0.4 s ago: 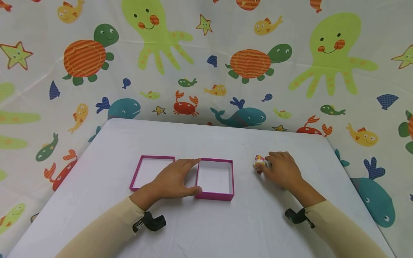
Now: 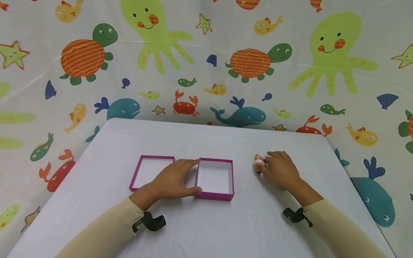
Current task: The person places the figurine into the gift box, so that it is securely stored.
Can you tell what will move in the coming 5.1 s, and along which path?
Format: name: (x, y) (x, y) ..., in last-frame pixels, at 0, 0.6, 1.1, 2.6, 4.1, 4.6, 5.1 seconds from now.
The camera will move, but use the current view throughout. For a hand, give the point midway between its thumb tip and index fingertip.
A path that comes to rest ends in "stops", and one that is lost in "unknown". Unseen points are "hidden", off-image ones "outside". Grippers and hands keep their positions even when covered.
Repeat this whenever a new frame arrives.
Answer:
pink, white and yellow figurine: (259, 163) (256, 164) (254, 164) (251, 164) (247, 161) (241, 160) (232, 160)
right hand: (258, 166) (254, 168) (252, 167) (248, 165) (242, 163) (236, 163) (227, 163)

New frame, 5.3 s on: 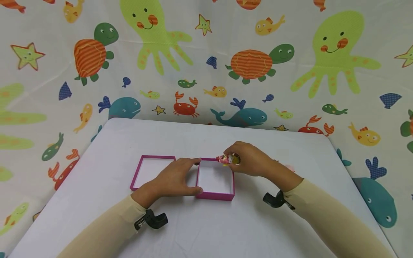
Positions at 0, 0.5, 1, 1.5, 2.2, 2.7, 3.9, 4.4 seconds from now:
pink, white and yellow figurine: (228, 160) (222, 164) (214, 171) (213, 168) (214, 167) (214, 171) (222, 179) (225, 178)
right hand: (223, 163) (216, 168) (207, 175) (209, 170) (211, 169) (212, 174) (227, 181) (239, 176)

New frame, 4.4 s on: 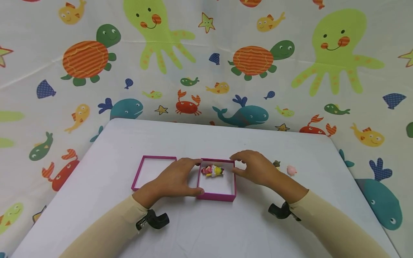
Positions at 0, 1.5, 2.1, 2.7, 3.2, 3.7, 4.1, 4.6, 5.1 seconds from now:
small green and cream figurine: (276, 165) (276, 165) (277, 164) (278, 165) (277, 164) (272, 161) (267, 162) (260, 161) (253, 161)
right hand: (227, 168) (272, 161) (276, 165) (277, 167) (275, 166) (271, 163) (266, 164) (258, 165) (252, 164)

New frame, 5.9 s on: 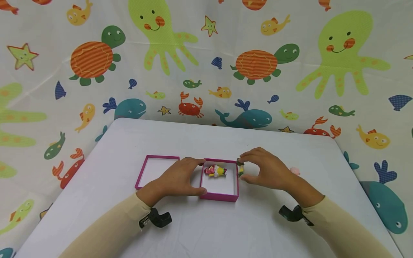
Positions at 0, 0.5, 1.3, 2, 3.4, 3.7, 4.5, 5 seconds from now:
small green and cream figurine: (241, 169) (234, 172) (231, 174) (230, 178) stops
right hand: (236, 172) (229, 174) (226, 177) (224, 181) (225, 180) (226, 180) (242, 170) (259, 168)

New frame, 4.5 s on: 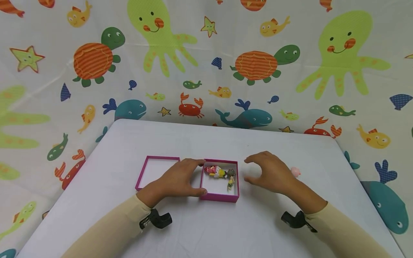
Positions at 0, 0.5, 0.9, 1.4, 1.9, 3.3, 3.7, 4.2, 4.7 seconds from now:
small round pink figurine: (296, 172) (296, 172) (296, 172) (296, 172) (296, 172) (297, 174) (297, 174) (290, 170) (280, 171)
right hand: (242, 172) (258, 170) (269, 170) (280, 170) (288, 172) (292, 174) (293, 176) (286, 171) (276, 171)

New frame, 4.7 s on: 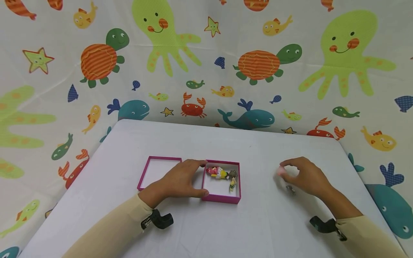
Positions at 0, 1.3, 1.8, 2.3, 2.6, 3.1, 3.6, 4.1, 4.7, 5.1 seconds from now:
small round pink figurine: (281, 171) (249, 173) (237, 175) (228, 177) (223, 178) (216, 182) (212, 185) stops
right hand: (278, 172) (243, 173) (231, 176) (223, 178) (218, 181) (211, 184) (207, 187) (206, 188) (208, 188) (214, 185)

